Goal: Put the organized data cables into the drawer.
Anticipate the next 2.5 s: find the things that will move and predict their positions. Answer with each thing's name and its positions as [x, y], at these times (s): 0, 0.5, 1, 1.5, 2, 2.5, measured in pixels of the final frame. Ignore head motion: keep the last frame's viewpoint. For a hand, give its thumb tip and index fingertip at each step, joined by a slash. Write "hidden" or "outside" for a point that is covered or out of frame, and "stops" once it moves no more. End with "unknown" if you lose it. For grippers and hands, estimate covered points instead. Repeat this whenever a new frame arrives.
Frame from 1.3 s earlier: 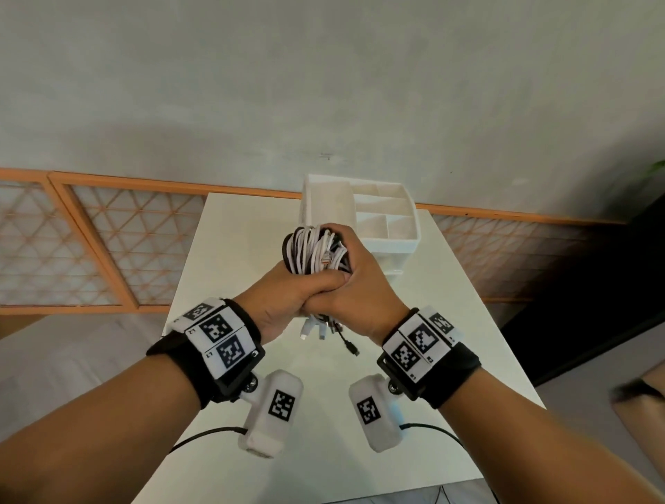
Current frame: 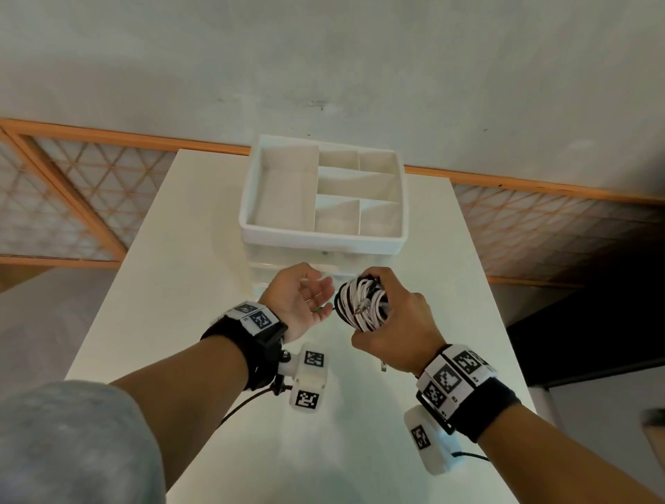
bundle of black and white data cables: [363, 302] [338, 291] [292, 308] [311, 313] [315, 311] [319, 302]
clear plastic drawer: [317, 273] [306, 309] [307, 315] stops
left hand: [324, 283]/[322, 282] [305, 340]/[306, 330] [280, 314]/[280, 269] [292, 317]/[300, 299] [299, 312]/[306, 297] [301, 317]/[302, 298]
right hand: [356, 336]/[360, 281] [334, 331]/[338, 264] [310, 339]/[298, 282] [296, 329]/[299, 278] [321, 347]/[323, 321] [318, 334]/[326, 308]

